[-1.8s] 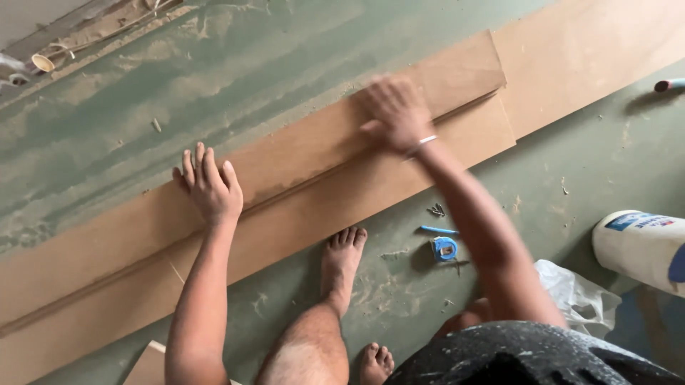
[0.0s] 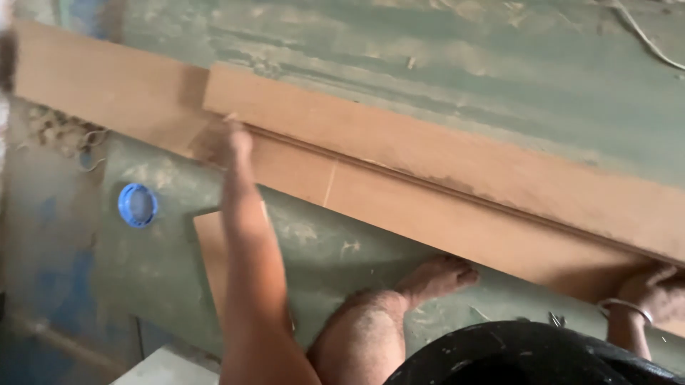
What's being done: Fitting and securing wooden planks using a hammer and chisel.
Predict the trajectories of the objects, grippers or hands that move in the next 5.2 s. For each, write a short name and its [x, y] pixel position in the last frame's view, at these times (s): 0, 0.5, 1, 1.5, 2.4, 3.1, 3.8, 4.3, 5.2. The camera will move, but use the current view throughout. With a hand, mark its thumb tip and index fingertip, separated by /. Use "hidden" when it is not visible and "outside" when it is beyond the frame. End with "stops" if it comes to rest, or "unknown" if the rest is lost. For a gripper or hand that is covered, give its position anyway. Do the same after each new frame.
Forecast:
chisel with red and teal handle: outside outside outside outside outside outside [619, 280] [558, 140] [570, 109]
narrow wooden plank: [460, 166] [474, 135] [564, 132] [519, 172] [553, 153] [456, 80] [405, 85] [382, 83] [377, 78]
left hand: [236, 119]/[215, 122] [315, 73]/[294, 48] [518, 144]/[539, 101] [591, 180]/[613, 132] [652, 192]/outside outside [502, 124]/[519, 60] [487, 127]/[504, 67] [483, 127]/[506, 66]
right hand: [668, 268]/outside [682, 235]/outside [667, 185]/outside [621, 199]/[652, 196] outside [647, 283]/[671, 281] [603, 302]/[592, 298] [523, 183]/[546, 174] [520, 157]/[542, 142]

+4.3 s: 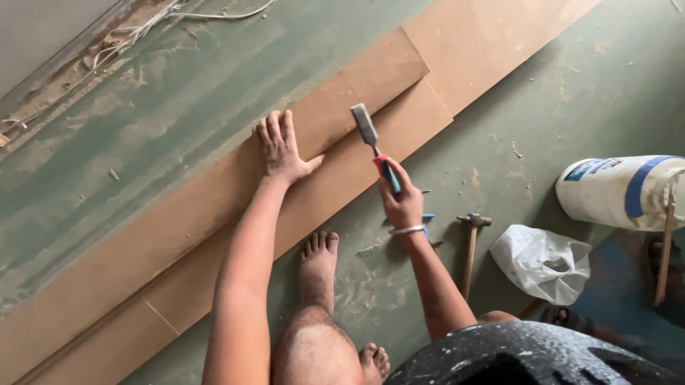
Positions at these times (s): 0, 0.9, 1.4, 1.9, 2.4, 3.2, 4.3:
chisel with red and teal handle: [378, 156] [364, 136] [360, 135] [363, 124] [398, 124] [435, 133] [475, 206]
narrow wooden plank: [203, 207] [195, 208] [196, 206] [193, 205] [201, 201] [215, 200] [225, 202]
left hand: [321, 158]/[287, 111] [318, 160]/[288, 109] [320, 160]/[291, 110] [318, 161]/[290, 111] [321, 162]/[294, 112] [325, 170]/[299, 120] [374, 82]/[375, 54]
right hand: [385, 177]/[392, 158] [365, 162]/[366, 140] [361, 159]/[364, 137] [364, 150]/[367, 130] [395, 147]/[404, 124] [429, 151]/[443, 135] [469, 228]/[479, 216]

